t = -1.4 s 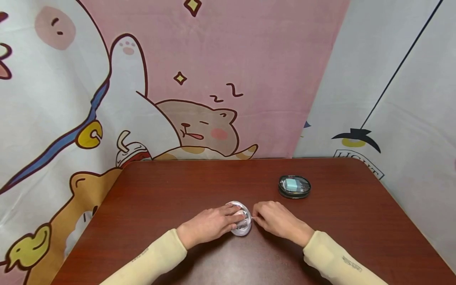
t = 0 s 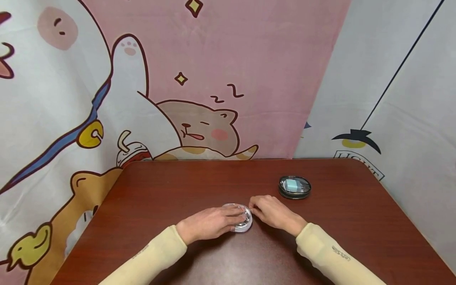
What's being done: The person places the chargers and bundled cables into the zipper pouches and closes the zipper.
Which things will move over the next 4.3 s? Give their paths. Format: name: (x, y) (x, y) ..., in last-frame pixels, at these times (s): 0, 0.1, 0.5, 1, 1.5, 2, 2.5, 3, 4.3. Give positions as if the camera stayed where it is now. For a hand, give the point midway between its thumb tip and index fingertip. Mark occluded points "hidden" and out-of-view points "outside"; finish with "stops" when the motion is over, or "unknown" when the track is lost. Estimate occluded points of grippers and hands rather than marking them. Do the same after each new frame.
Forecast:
white-trimmed clear zipper pouch: (237, 218) (237, 218) (238, 218) (238, 217) (239, 215) (238, 215) (237, 215) (238, 215) (224, 210)
left hand: (246, 225) (246, 224) (246, 223) (247, 221) (245, 221) (243, 221) (243, 221) (244, 221) (225, 219)
right hand: (257, 212) (257, 213) (260, 220) (257, 225) (259, 219) (258, 218) (255, 222) (255, 223) (268, 214)

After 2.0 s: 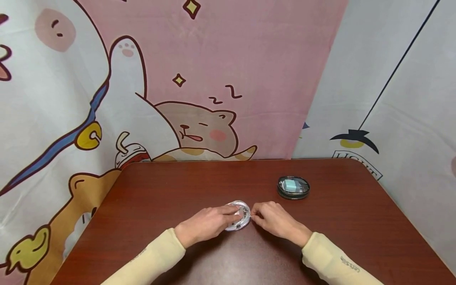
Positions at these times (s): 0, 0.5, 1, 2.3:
white-trimmed clear zipper pouch: (237, 216) (236, 216) (237, 216) (223, 210)
left hand: (242, 222) (242, 221) (243, 222) (224, 220)
right hand: (257, 218) (254, 223) (254, 224) (267, 215)

